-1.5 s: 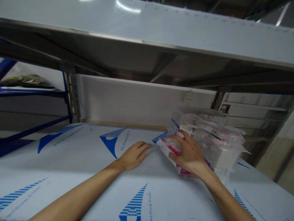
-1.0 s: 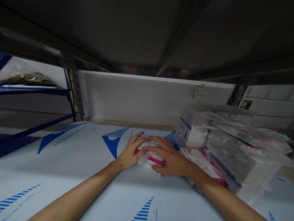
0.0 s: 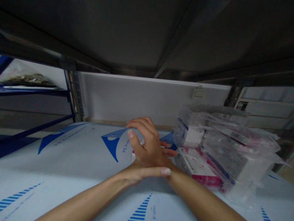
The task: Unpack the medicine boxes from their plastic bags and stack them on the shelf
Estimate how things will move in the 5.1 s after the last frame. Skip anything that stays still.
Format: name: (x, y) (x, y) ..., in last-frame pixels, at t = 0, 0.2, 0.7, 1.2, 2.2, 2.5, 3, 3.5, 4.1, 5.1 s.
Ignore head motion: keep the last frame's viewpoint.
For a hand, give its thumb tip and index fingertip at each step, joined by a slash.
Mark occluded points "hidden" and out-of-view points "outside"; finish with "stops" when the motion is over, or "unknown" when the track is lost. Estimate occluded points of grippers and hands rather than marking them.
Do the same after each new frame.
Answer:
pink and white medicine box: (147, 152) (147, 152) hidden hidden (150, 158) (151, 160) (148, 156) (147, 155) stops
clear plastic bag: (147, 155) (147, 155) (147, 155) (147, 155) (149, 157) (149, 159) (147, 165) (145, 166) (148, 165) (149, 165)
left hand: (165, 168)/(170, 148) (162, 159)/(161, 152) (157, 148)/(155, 144) (155, 153)/(153, 143) (148, 146)/(139, 146) (147, 141)/(143, 154) (145, 169)/(151, 170) (145, 169)/(135, 172) (150, 164)/(141, 146) (145, 168)/(138, 148)
right hand: (131, 130)/(126, 130) (131, 124)/(128, 125) (126, 119)/(129, 130) (116, 121)/(124, 133) (165, 146)/(158, 146) (165, 149)/(163, 145) (160, 163)/(156, 165) unknown

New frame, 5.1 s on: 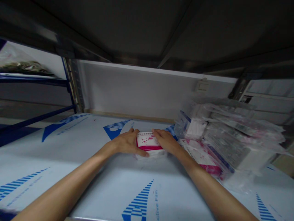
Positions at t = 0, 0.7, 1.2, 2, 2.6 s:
pink and white medicine box: (150, 143) (157, 146) (160, 122) (74, 141) (61, 123)
clear plastic bag: (151, 154) (154, 153) (158, 149) stops
left hand: (148, 156)/(140, 138) (147, 130)/(150, 135) (149, 129)/(145, 111) (78, 125)/(82, 125) (61, 125)/(64, 123)
right hand: (152, 131)/(150, 133) (163, 140)/(159, 132) (168, 122)/(170, 121) (74, 156)/(83, 137) (67, 137)/(68, 124)

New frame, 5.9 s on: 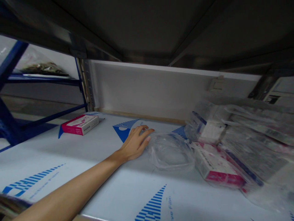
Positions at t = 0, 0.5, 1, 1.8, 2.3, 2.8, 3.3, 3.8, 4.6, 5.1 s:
clear plastic bag: (171, 152) (171, 152) (167, 154) (168, 160) (180, 160) (175, 159) (169, 161) (152, 140) (157, 137) (157, 133)
left hand: (149, 138)/(154, 131) (152, 143)/(157, 134) (159, 166)/(160, 158) (149, 132)/(146, 130) (158, 146)/(160, 138) (151, 136)/(149, 139) (150, 138)/(144, 136) (138, 128)/(136, 124) (145, 140)/(149, 131) (140, 138)/(139, 135)

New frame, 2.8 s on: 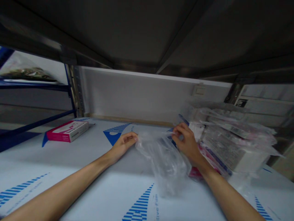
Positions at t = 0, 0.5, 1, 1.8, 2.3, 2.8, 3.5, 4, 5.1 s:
clear plastic bag: (163, 160) (159, 162) (143, 143) (146, 140) (147, 136) (143, 147) (139, 161) (142, 146) (143, 137)
left hand: (140, 139)/(138, 142) (138, 141)/(133, 139) (128, 132)/(126, 128) (135, 143)/(139, 134) (130, 142)/(130, 139) (120, 133)/(123, 128) (129, 135)/(128, 131) (139, 149)/(141, 141) (142, 147)/(140, 141)
right hand: (172, 134)/(173, 137) (182, 123)/(186, 127) (157, 141)/(162, 150) (156, 140)/(158, 141) (168, 138)/(169, 136) (159, 152)/(161, 148) (149, 158)/(146, 151) (153, 145)/(155, 138) (151, 149)/(149, 143)

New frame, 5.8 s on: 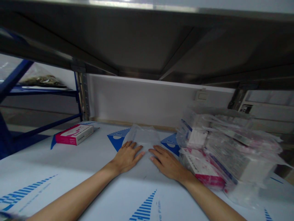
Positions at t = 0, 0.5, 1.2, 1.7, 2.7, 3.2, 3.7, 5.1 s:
pink and white medicine box: (202, 168) (196, 168) (158, 177) (157, 174) (160, 175) (162, 171) (160, 174) (160, 174)
clear plastic bag: (201, 169) (194, 168) (158, 181) (157, 177) (158, 176) (153, 169) (154, 175) (159, 187)
left hand: (144, 153)/(143, 147) (153, 165)/(154, 156) (145, 150)/(151, 148) (149, 169)/(157, 157) (151, 172)/(150, 167) (150, 158)/(141, 165) (148, 159)/(151, 164) (142, 191)/(148, 158)
right hand: (152, 158)/(149, 150) (194, 155)/(196, 155) (158, 170)/(156, 174) (159, 163)/(157, 165) (168, 171)/(158, 167) (173, 172)/(169, 171) (173, 169)/(169, 171) unknown

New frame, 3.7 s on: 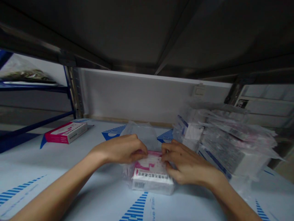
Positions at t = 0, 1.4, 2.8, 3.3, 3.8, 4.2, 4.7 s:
pink and white medicine box: (153, 172) (154, 171) (75, 120) (56, 125) (58, 126) (50, 124) (66, 124)
clear plastic bag: (147, 173) (153, 183) (143, 160) (143, 160) (143, 160) (153, 168) (167, 170)
left hand: (142, 156)/(145, 161) (135, 188)/(143, 155) (45, 122)/(59, 120) (52, 125)/(50, 118) (55, 126)/(55, 120) (72, 132)/(79, 123) (140, 142)/(145, 147)

